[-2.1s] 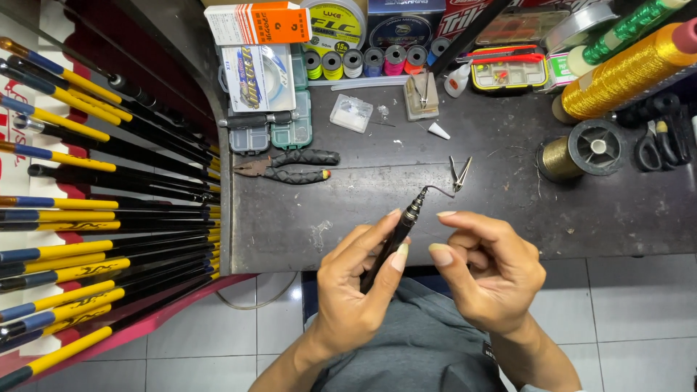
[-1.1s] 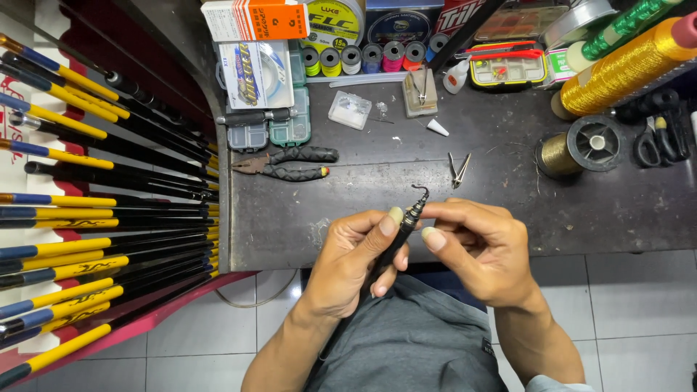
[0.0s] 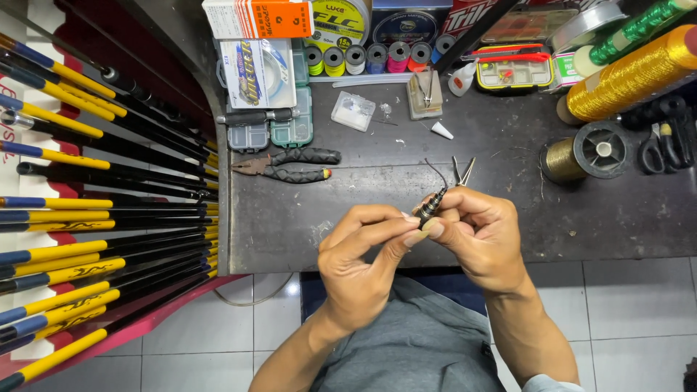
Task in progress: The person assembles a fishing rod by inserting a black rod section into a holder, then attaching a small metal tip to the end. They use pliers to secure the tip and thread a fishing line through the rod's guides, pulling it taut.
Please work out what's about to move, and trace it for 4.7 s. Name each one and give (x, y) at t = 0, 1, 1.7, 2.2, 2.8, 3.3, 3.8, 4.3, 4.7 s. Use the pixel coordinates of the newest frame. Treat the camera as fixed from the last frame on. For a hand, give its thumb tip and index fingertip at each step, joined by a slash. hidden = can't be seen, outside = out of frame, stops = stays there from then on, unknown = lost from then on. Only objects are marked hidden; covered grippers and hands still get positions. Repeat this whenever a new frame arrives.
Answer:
black telescopic fishing rod: (420, 221) (412, 231) (413, 234) (412, 233) (415, 236) (416, 245) (413, 235) (415, 219) (402, 210)
thin black thread: hidden hidden (431, 226) (431, 226) hidden hidden hidden hidden (451, 205)
left hand: (416, 234)/(412, 223) (402, 227)/(403, 222) (408, 227)/(408, 224) (407, 227)/(408, 221) (407, 228)/(409, 223) (409, 230)/(410, 231) (406, 235)/(390, 218) (419, 222)/(416, 207) (416, 217)/(406, 192)
right hand: (425, 225)/(426, 216) (453, 242)/(456, 225) (445, 231)/(443, 231) (447, 235)/(444, 234) (438, 233)/(439, 228) (435, 234)/(433, 234) (431, 223)/(434, 218) (436, 214)/(435, 207) (482, 208)/(481, 213)

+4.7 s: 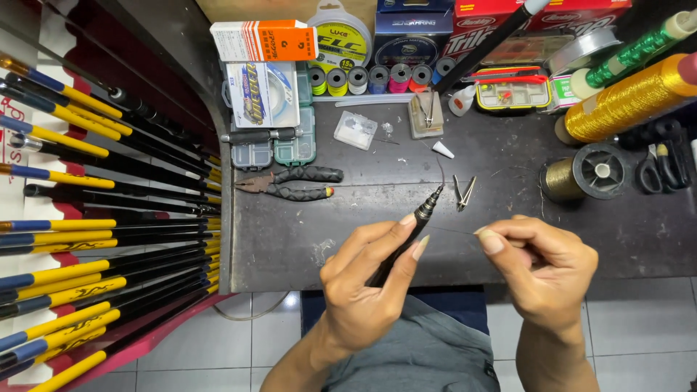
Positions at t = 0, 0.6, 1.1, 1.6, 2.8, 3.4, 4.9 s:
thin black thread: (453, 230) (456, 228) (457, 232) (457, 237) (455, 234) (457, 236) (457, 243)
left hand: (419, 245)/(409, 221) (403, 244)/(411, 209) (417, 252)/(422, 222) (419, 262)/(419, 228) (409, 246)/(401, 213) (415, 248)/(407, 216) (401, 258)/(422, 239)
right hand: (484, 234)/(483, 239) (495, 230)/(491, 233) (498, 234)/(494, 234) (497, 241)/(496, 241) (509, 245)/(507, 248) (506, 247)/(504, 249) (502, 247)/(499, 248)

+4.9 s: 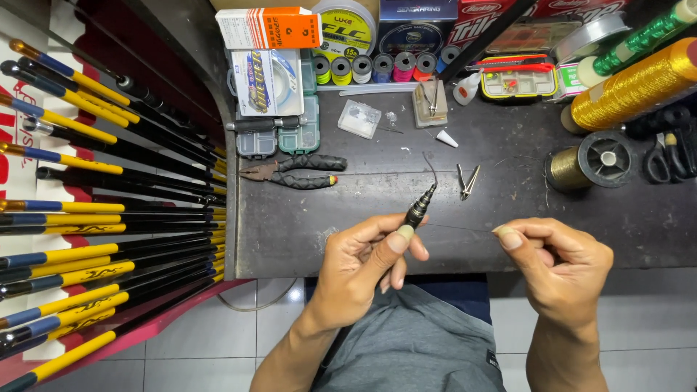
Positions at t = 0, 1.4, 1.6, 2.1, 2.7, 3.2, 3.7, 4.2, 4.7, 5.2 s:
black telescopic fishing rod: (404, 232) (409, 236) (399, 236) (400, 230) (387, 227) (400, 232) (389, 229) (398, 231) (401, 239) (407, 240)
left hand: (404, 238)/(425, 221) (414, 245)/(425, 225) (417, 247)/(397, 231) (403, 241)/(412, 228) (407, 237)/(388, 215) (407, 244)/(408, 228) (412, 236)/(398, 210) (407, 243)/(409, 219) (419, 252)/(412, 224) (415, 252)/(421, 224)
right hand: (505, 231)/(502, 231) (507, 236)/(504, 236) (510, 235)/(508, 235) (515, 233)/(510, 235) (517, 248)/(515, 251) (519, 239)/(519, 239) (521, 247)/(521, 249) (511, 240)/(511, 239) (513, 239)/(511, 241) (505, 242)/(504, 243)

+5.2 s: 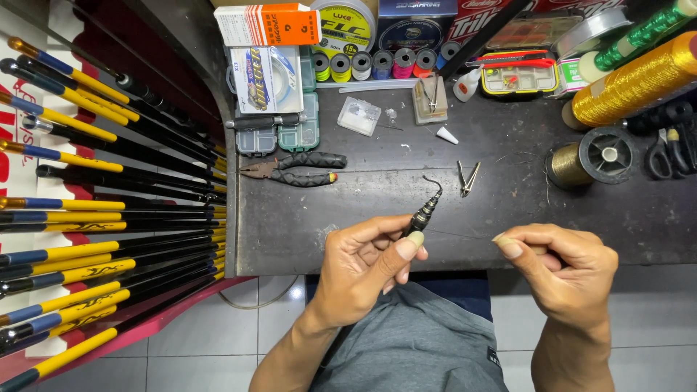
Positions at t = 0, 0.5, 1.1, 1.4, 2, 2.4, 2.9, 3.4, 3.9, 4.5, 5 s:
black telescopic fishing rod: (407, 236) (408, 235) (410, 238) (406, 245) (412, 251) (408, 238) (396, 225) stops
silver nail clipper: (467, 181) (467, 181) (467, 181) (467, 181) (467, 181) (467, 181) (471, 188) (485, 162) (482, 196) (447, 235) (444, 233)
left hand: (415, 249)/(421, 220) (412, 246)/(425, 228) (406, 243)/(424, 237) (423, 256)/(411, 236) (436, 265)/(434, 238) (446, 234)/(438, 238) (426, 213)/(426, 216) (430, 215)/(430, 218) (429, 216)/(422, 227) (428, 220)/(429, 217) (426, 219)/(427, 214)
right hand: (506, 239)/(504, 240) (504, 240)/(503, 241) (499, 240)/(497, 242) (496, 242)/(496, 242) (489, 241)/(486, 241) (479, 240)/(476, 243) (476, 176)/(487, 166) (480, 167)/(482, 174) (486, 201)/(512, 177) (443, 258)/(478, 233) (443, 255)/(476, 233)

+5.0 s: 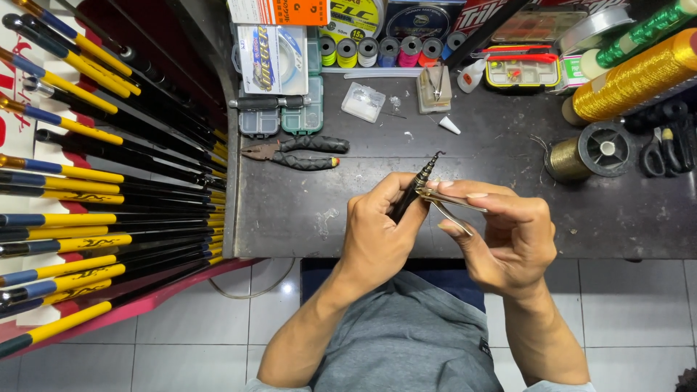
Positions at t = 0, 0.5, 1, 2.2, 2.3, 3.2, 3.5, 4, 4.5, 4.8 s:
black telescopic fishing rod: (403, 204) (402, 203) (379, 194) (397, 216) (398, 217) (413, 184) (400, 176) (359, 164) (355, 160) (362, 164)
silver nail clipper: (449, 204) (448, 204) (492, 147) (470, 176) stops
thin black thread: hidden hidden hidden (448, 204) (453, 206) (461, 194) (466, 192) (480, 218) (423, 213) (417, 183)
left hand: (429, 194)/(430, 190) (427, 193)/(429, 191) (409, 181)/(408, 189) (436, 216)/(424, 196) (432, 222)/(412, 194) (419, 184)/(415, 170) (408, 176)/(403, 162) (369, 162)/(361, 146) (366, 159)/(356, 143) (371, 164)/(363, 149)
right hand: (446, 228)/(480, 204) (444, 227)/(475, 204) (480, 161)/(502, 140) (490, 211)/(487, 210) (501, 213)/(498, 214) (508, 208)/(507, 211) (527, 220)/(526, 221) (650, 303)/(638, 303) (659, 320)/(651, 336) (650, 272)/(654, 271)

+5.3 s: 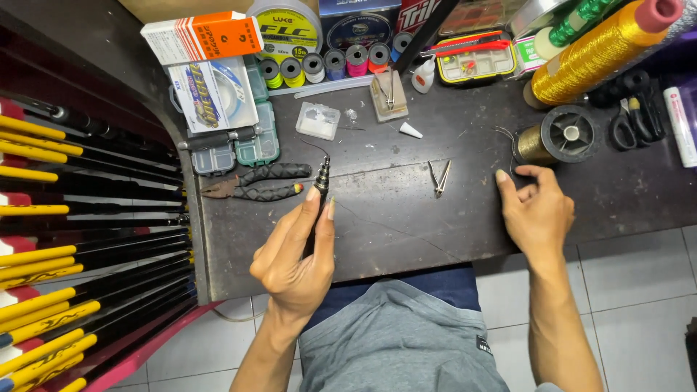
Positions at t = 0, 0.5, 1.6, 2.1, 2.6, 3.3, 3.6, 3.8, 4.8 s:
black telescopic fishing rod: (318, 210) (317, 205) (291, 203) (291, 202) (291, 202) (295, 203) (294, 205) (297, 205) (306, 209)
thin gold thread: (512, 148) (508, 168) (389, 259) (396, 258) (433, 219) (441, 211) (445, 209) (446, 207) (488, 175)
left hand: (329, 206)/(312, 194) (326, 199)/(318, 185) (305, 197)/(287, 184) (304, 195)/(285, 183) (302, 197)/(290, 181) (306, 196)/(294, 182) (306, 196)/(295, 182) (307, 197)/(296, 182) (320, 204)/(302, 190)
right hand: (505, 175)/(517, 174) (491, 193)/(495, 198) (320, 324)/(306, 334) (274, 389)/outside outside (409, 271)/(396, 265) (404, 266)/(399, 260) (404, 269)/(402, 270) (497, 153)/(516, 154)

